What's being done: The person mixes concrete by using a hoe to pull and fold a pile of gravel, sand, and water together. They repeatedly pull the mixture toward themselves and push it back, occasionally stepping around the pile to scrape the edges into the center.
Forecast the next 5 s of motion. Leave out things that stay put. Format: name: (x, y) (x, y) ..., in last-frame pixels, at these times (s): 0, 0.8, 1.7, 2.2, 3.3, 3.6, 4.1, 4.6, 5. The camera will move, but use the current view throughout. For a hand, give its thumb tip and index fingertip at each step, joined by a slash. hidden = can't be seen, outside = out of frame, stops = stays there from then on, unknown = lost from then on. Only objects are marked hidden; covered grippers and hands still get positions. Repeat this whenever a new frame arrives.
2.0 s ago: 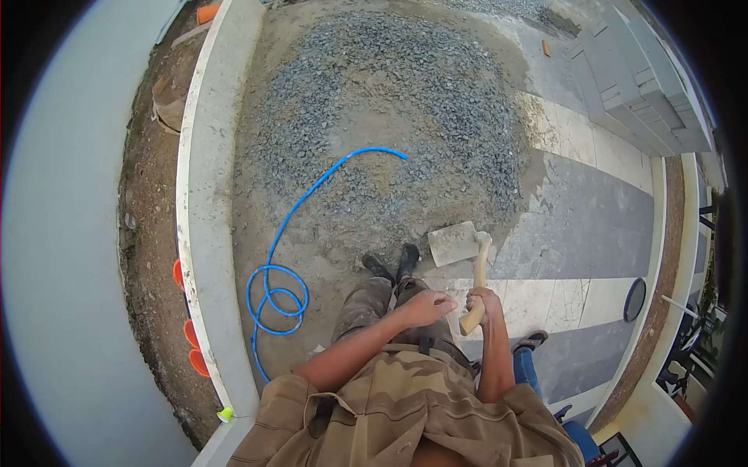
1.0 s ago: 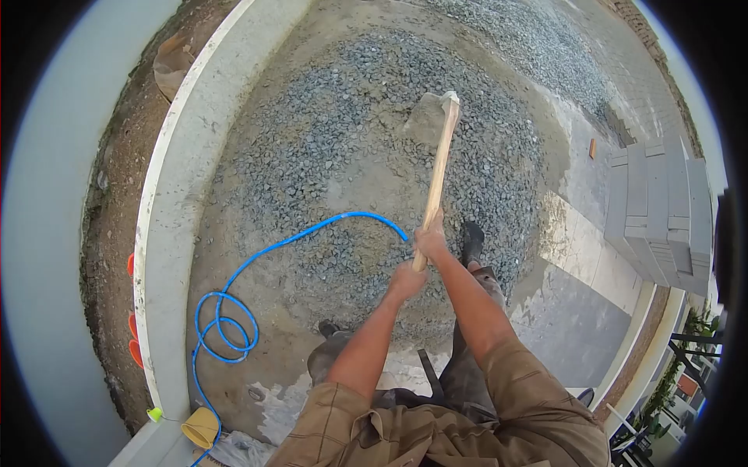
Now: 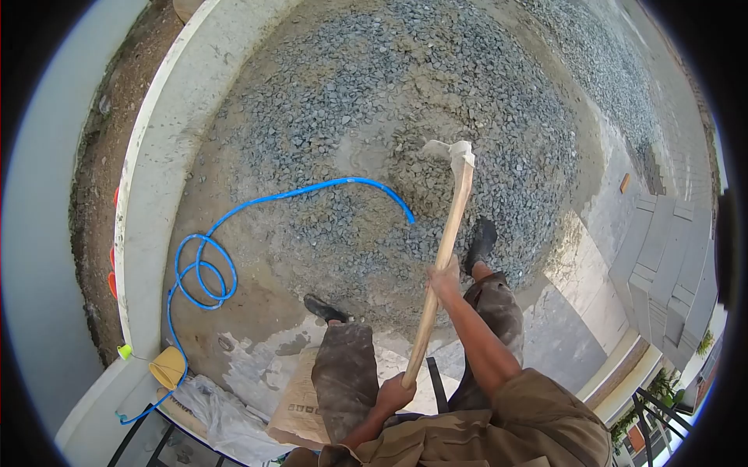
wooden-handled hoe: (448, 239) (439, 218) (503, 166) (448, 248) (448, 243) (487, 139) (371, 168) (443, 210) (465, 96)
left hand: (416, 383)/(409, 381) (424, 347)/(417, 345) (470, 278)/(459, 273) (393, 390)/(386, 386) (403, 386)/(396, 382) (433, 326)/(423, 315) (400, 284)/(395, 299) (429, 371)/(422, 367) (453, 216)/(445, 218)
right hand: (429, 268)/(442, 260) (428, 229)/(442, 223) (491, 170)/(505, 168) (419, 288)/(429, 284) (422, 287)/(433, 281) (444, 202)/(454, 191) (363, 176)/(379, 164) (419, 279)/(427, 269) (456, 95)/(469, 95)

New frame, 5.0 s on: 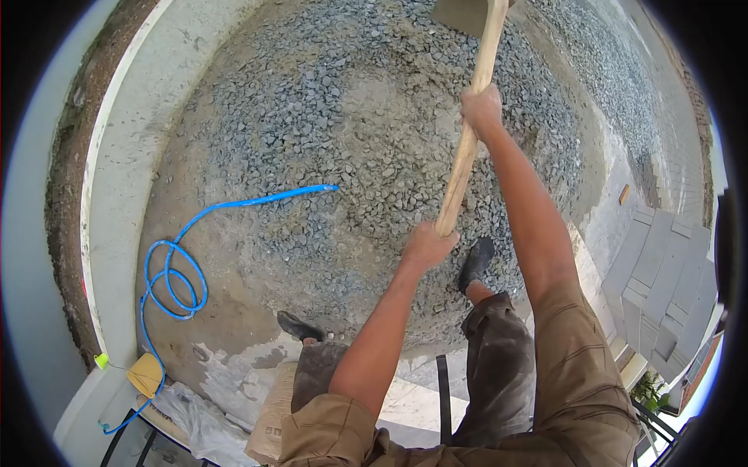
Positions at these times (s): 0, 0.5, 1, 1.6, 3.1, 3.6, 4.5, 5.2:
wooden-handled hoe: (479, 93) (455, 245) (590, 132) (486, 243) (538, 230) (454, 258) (426, 200) (404, 120)
left hand: (454, 243)/(443, 244) (401, 398)/(392, 394) (528, 248)/(513, 243) (413, 389)/(401, 386) (390, 398)/(388, 388) (388, 427)/(383, 423) (428, 374)/(420, 376) (416, 252)/(405, 260)
right hand: (467, 91)/(483, 93) (425, 289)/(434, 281) (582, 114)/(590, 122) (457, 279)/(466, 276) (460, 302)/(477, 295) (408, 341)/(419, 330) (412, 264)/(426, 249) (390, 140)/(405, 133)

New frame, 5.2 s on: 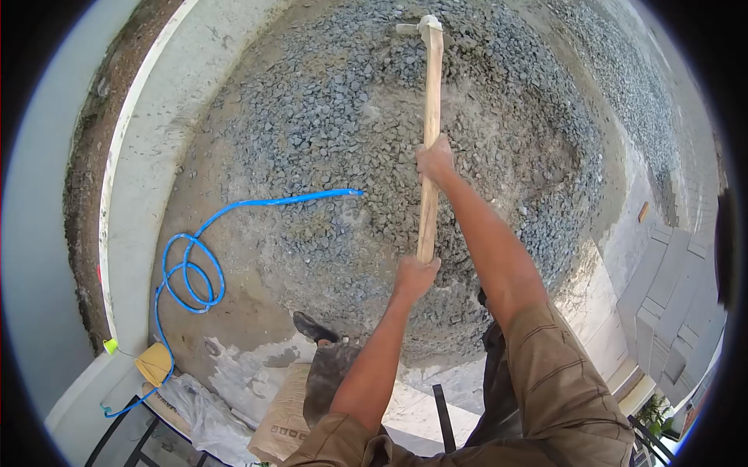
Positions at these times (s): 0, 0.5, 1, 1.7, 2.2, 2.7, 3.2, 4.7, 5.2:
wooden-handled hoe: (432, 128) (562, 162) (503, 148) (625, 108) (496, 200) (583, 197) (456, 248) (529, 159) (603, 156)
left hand: (438, 261)/(427, 268) (460, 345)/(459, 337) (478, 282)/(462, 283) (518, 208)/(510, 200) (438, 344)/(428, 340) (455, 341)/(452, 331) (399, 419)/(394, 413) (498, 272)/(482, 273) (487, 318)/(483, 310)
right hand: (417, 148)/(433, 142) (502, 253)/(513, 240) (487, 171)/(501, 171) (599, 108)/(605, 118) (462, 247)/(468, 244) (514, 249)/(527, 246) (402, 343)/(416, 332) (508, 181)/(518, 183) (547, 236)/(554, 232)

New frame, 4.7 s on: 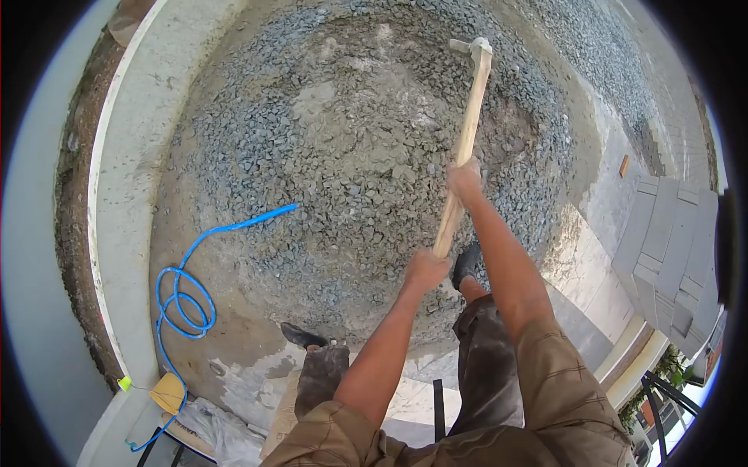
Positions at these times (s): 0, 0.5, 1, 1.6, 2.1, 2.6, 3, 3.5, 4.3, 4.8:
wooden-handled hoe: (467, 138) (542, 118) (414, 130) (505, 109) (556, 243) (574, 308) (577, 243) (603, 174) (599, 43) (561, 13)
left hand: (449, 260)/(436, 263) (440, 310)/(437, 302) (418, 256)/(411, 264) (449, 348)/(435, 345) (562, 346)/(532, 349) (566, 345)/(543, 339) (563, 327)/(537, 330) (614, 259)/(599, 263) (621, 64)/(615, 72) (594, 34)/(591, 41)
right hand: (452, 164)/(464, 164) (471, 222)/(483, 216) (401, 159)/(419, 155) (469, 249)/(479, 235) (571, 274)/(566, 258) (600, 370)/(599, 364) (633, 333)/(631, 332) (688, 214)/(685, 213) (655, 51)/(653, 52) unknown

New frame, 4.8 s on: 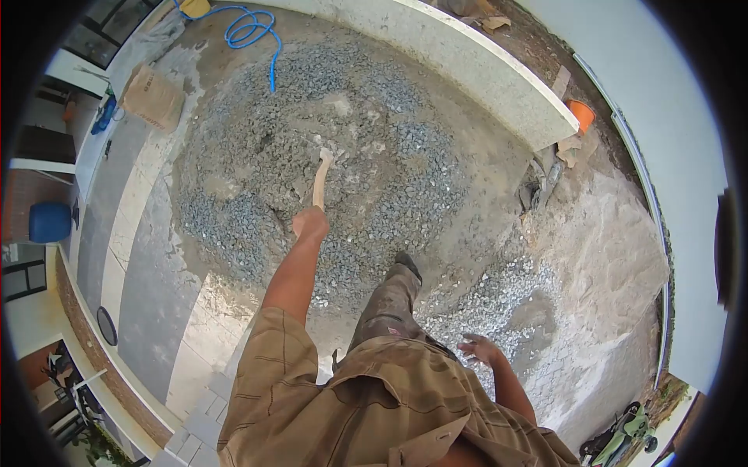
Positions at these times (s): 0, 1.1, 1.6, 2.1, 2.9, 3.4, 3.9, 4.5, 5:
wooden-handled hoe: (320, 179) (312, 140) (353, 164) (319, 77) (357, 136) (309, 124) (353, 122) (342, 119) (307, 83)
left hand: (319, 218)/(316, 219) (316, 177)/(317, 177) (399, 201)/(393, 201) (410, 153)/(406, 160) (449, 185)/(451, 192) (369, 150)/(373, 157) (465, 161)/(468, 172) (407, 155)/(407, 164) (407, 141)/(405, 149)
right hand: (460, 347)/(464, 338) (382, 133)/(390, 136) (344, 170)/(348, 175) (333, 108)/(333, 104) (381, 158)/(381, 155) (309, 134)/(312, 128) (388, 141)/(385, 138) (344, 131)/(347, 127) (325, 110)/(324, 106)

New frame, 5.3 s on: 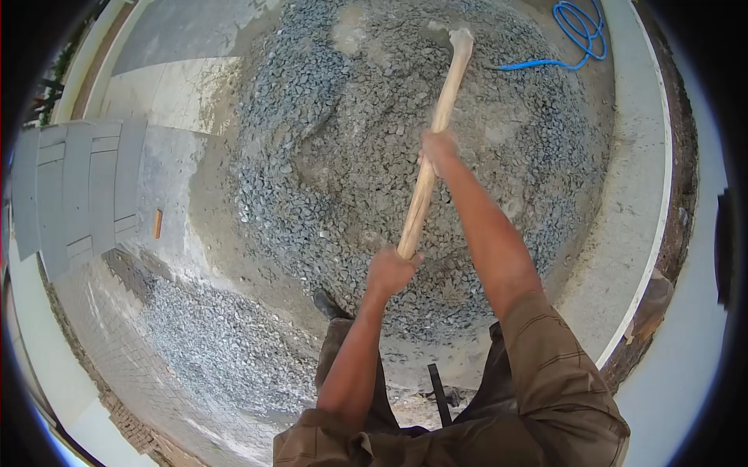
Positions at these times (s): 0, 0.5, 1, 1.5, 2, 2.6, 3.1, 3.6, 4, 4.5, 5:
wooden-handled hoe: (437, 131) (498, 215) (437, 143) (512, 185) (396, 166) (493, 94) (404, 197) (539, 86) (428, 165) (491, 191) (478, 131)
left hand: (418, 255)/(400, 260) (445, 388)/(437, 385) (403, 264)/(391, 260) (453, 377)/(444, 369) (408, 297)/(395, 302) (409, 269)/(404, 260) (423, 341)/(414, 344) (478, 256)/(467, 252) (450, 303)/(443, 314) (466, 379)/(457, 381) (487, 251)/(479, 260)
right hand: (423, 129)/(430, 135) (459, 304)/(463, 298) (420, 153)/(428, 155) (459, 300)/(466, 291) (382, 188)/(390, 188) (436, 148)/(445, 150) (392, 245)/(400, 240) (498, 130)/(511, 129) (419, 196)/(431, 185) (463, 304)/(471, 292) (463, 143)/(480, 139)

